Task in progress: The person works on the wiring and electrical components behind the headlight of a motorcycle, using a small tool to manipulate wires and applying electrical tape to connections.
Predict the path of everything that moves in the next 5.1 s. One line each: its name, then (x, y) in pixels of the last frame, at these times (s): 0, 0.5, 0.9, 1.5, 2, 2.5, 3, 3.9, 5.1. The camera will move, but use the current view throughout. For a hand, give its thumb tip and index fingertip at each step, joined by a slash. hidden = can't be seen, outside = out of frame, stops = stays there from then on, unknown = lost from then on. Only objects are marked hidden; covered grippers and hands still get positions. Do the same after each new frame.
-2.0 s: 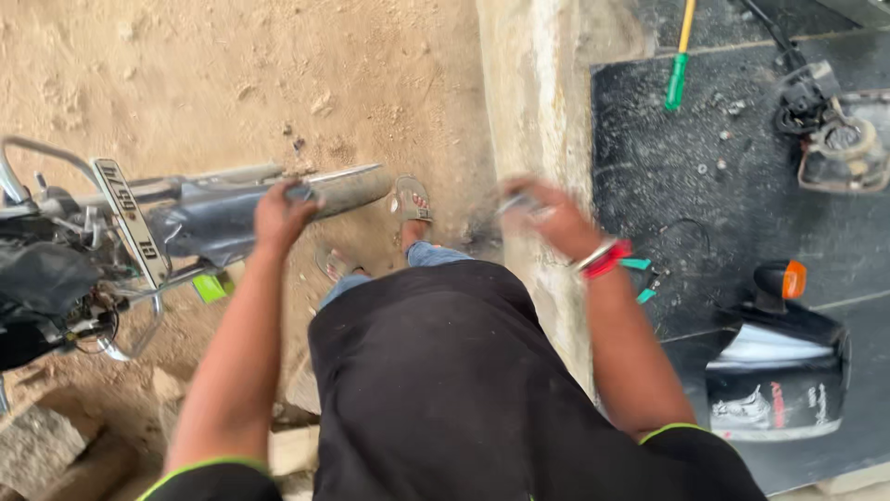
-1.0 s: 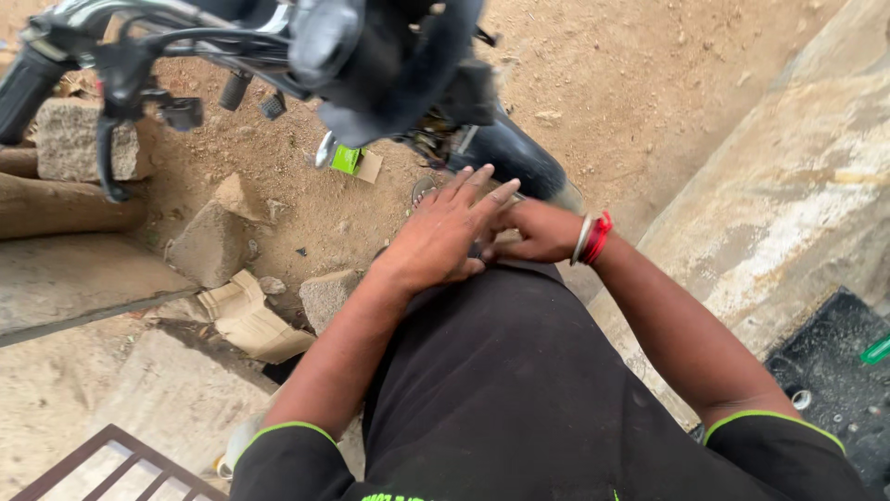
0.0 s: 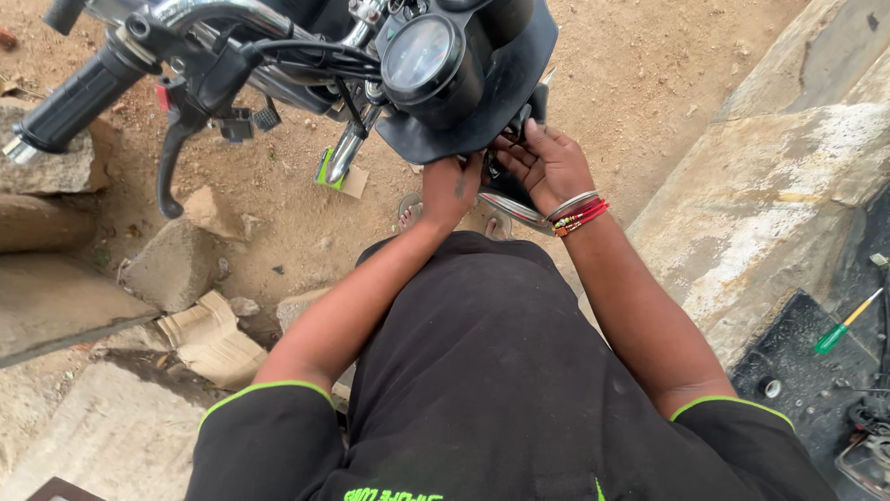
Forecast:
bundle of headlight wires: (501, 150) (490, 152) (488, 152) (483, 167) stops
left hand: (477, 152)/(475, 155) (480, 142)/(470, 137) (475, 136)/(468, 132) (466, 144)/(469, 149) (471, 149)/(472, 141) (470, 150)/(470, 140) (467, 148)/(470, 141) (466, 147)/(474, 138) (474, 146)/(471, 145)
right hand: (532, 124)/(516, 129) (504, 153)/(510, 149) (500, 148)/(506, 151) (496, 142)/(511, 152) (498, 142)/(514, 147) (493, 150)/(504, 149) (492, 123)/(503, 127) (501, 138)/(502, 126) (510, 128)/(512, 114)

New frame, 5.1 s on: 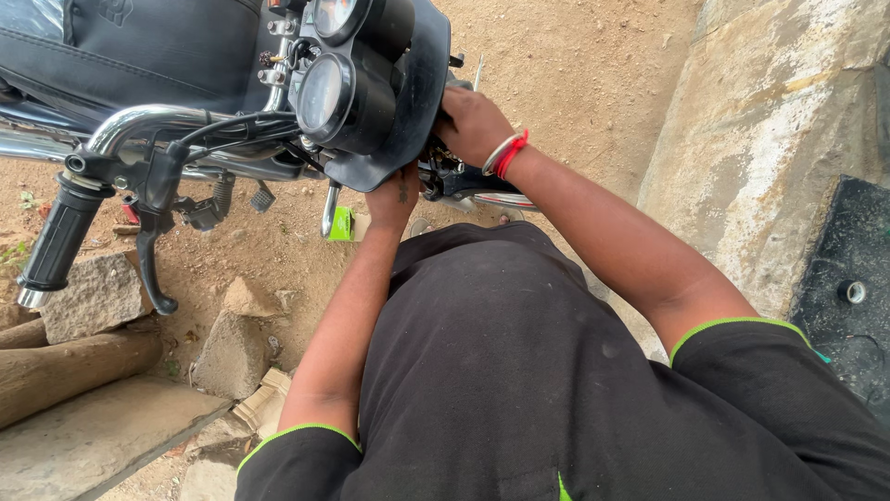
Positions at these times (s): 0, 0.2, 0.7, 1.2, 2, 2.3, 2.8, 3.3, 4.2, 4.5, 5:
left hand: (417, 154)/(415, 154) (416, 154)/(413, 154) (415, 153)/(412, 148) (413, 148)/(412, 145) (422, 157)/(414, 146) (411, 158)/(409, 146) (410, 151)/(403, 136) (411, 144)/(401, 134) (417, 150)/(413, 143) (419, 157)/(419, 156) (418, 154)/(419, 154)
right hand: (436, 124)/(433, 111) (437, 151)/(448, 132) (433, 150)/(436, 142) (424, 140)/(434, 134) (433, 144)/(426, 125) (433, 142)/(432, 133) (430, 143)/(432, 134) (427, 138)/(428, 130) (442, 159)/(444, 153) (442, 159)/(440, 133) (437, 152)/(445, 146)

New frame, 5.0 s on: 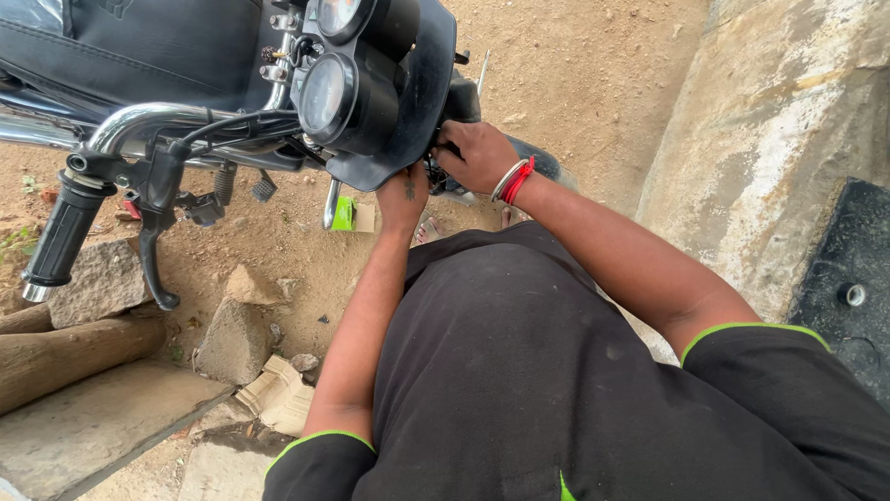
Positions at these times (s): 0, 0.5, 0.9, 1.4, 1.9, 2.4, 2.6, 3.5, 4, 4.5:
left hand: (419, 153)/(419, 153) (418, 150)/(422, 147) (422, 157)/(426, 150) (419, 153)/(417, 146) (422, 145)/(416, 142) (434, 151)/(432, 149) (436, 155)/(436, 156) (431, 160)/(434, 158) (434, 164)/(437, 163) (431, 157)/(429, 152)
right hand: (437, 152)/(445, 146) (430, 147)/(434, 135) (440, 169)/(430, 142) (449, 147)/(441, 136) (447, 154)/(434, 136) (453, 153)/(441, 130) (452, 154)/(441, 132) (456, 162)/(456, 153) (457, 152)/(462, 147) (464, 167)/(451, 141)

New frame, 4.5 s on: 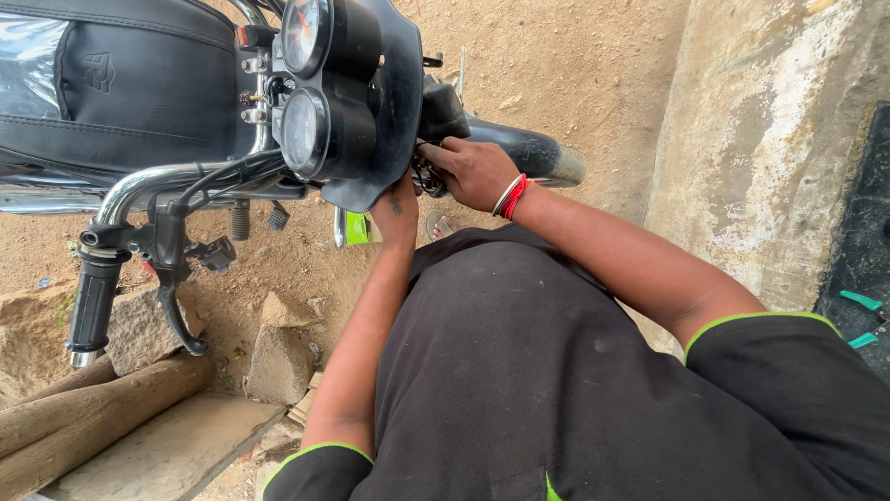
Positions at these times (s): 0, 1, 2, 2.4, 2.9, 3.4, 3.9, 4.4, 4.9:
bundle of headlight wires: (426, 173) (434, 171) (443, 185) (424, 177) (405, 175) (374, 185) (376, 194) (381, 199) (375, 204)
left hand: (407, 163)/(404, 158) (426, 179)/(420, 173) (423, 185)/(404, 171) (399, 184)/(389, 174) (380, 176)/(371, 167) (369, 189)/(363, 183) (358, 196)/(380, 185) (362, 178)/(376, 187) (371, 189)/(373, 192)
right hand: (437, 170)/(420, 146) (429, 168)/(427, 148) (461, 209)/(461, 202) (544, 393)/(533, 383) (522, 360)/(509, 356) (365, 183)/(354, 170) (362, 201)/(348, 177) (371, 216)/(354, 193) (366, 208)/(369, 196)

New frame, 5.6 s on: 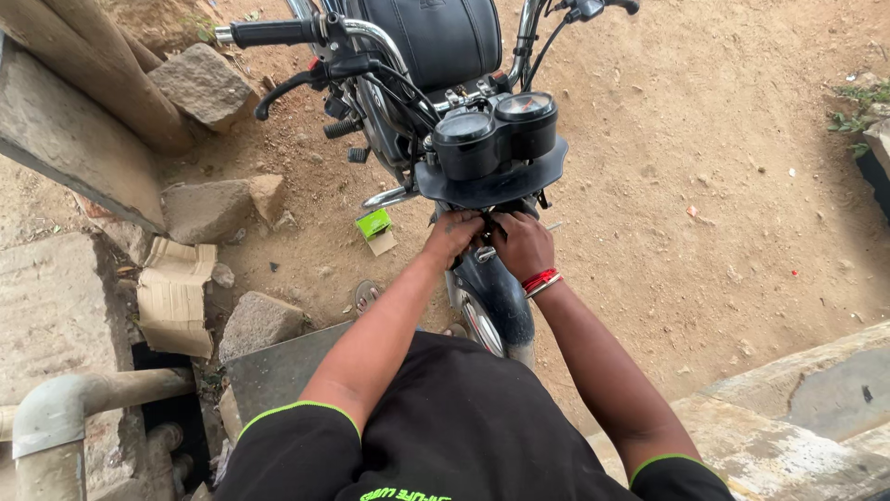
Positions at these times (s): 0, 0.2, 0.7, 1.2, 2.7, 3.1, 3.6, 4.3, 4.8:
left hand: (481, 220)/(485, 224) (486, 219)/(477, 219) (494, 207)/(490, 214) (497, 211)/(494, 217) (496, 226)/(499, 223) (495, 220)/(494, 225) (496, 222)/(493, 229) (490, 211)/(488, 218) (486, 213)/(489, 221)
right hand: (493, 230)/(493, 216) (488, 232)/(496, 227) (498, 232)/(504, 220) (506, 217)/(510, 217) (507, 231)/(511, 222) stops

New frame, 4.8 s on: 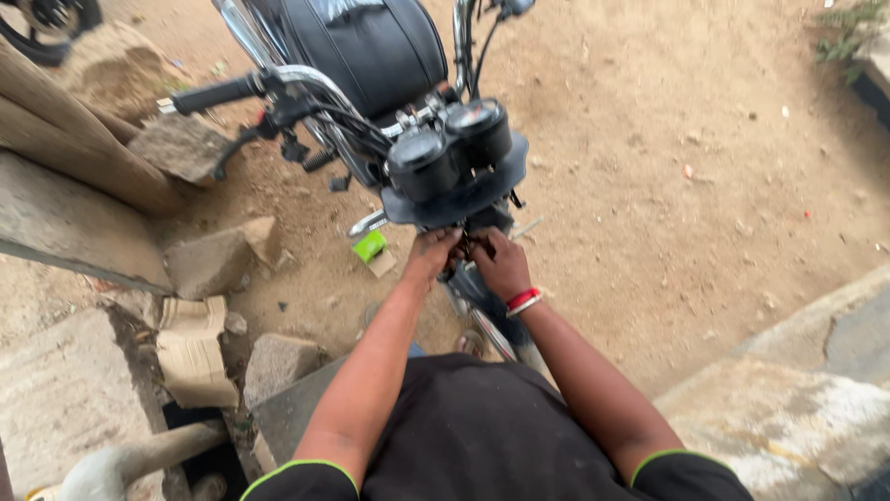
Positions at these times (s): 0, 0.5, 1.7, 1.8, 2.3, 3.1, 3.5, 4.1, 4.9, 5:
roll of black electrical tape: hidden hidden hidden hidden hidden outside outside outside outside (564, 499)
bundle of headlight wires: (463, 245) (466, 240) (460, 240) (459, 236) (456, 239) (448, 215) (446, 212) (473, 229) (523, 279) (523, 279)
left hand: (457, 230)/(462, 236) (457, 229)/(454, 234) (447, 221)/(452, 229) (448, 216)/(452, 227) (451, 220)/(449, 223) (451, 218)/(447, 214) (447, 216)/(446, 211) (449, 208)/(452, 209) (500, 430)/(524, 410) (513, 473)/(543, 442)
right hand: (474, 245)/(475, 236) (470, 243)/(472, 226) (468, 244)/(468, 235) (468, 242)/(468, 233) (462, 245)/(461, 235) (456, 226)/(462, 224) (452, 225)/(458, 218) (532, 481)/(545, 482) outside outside

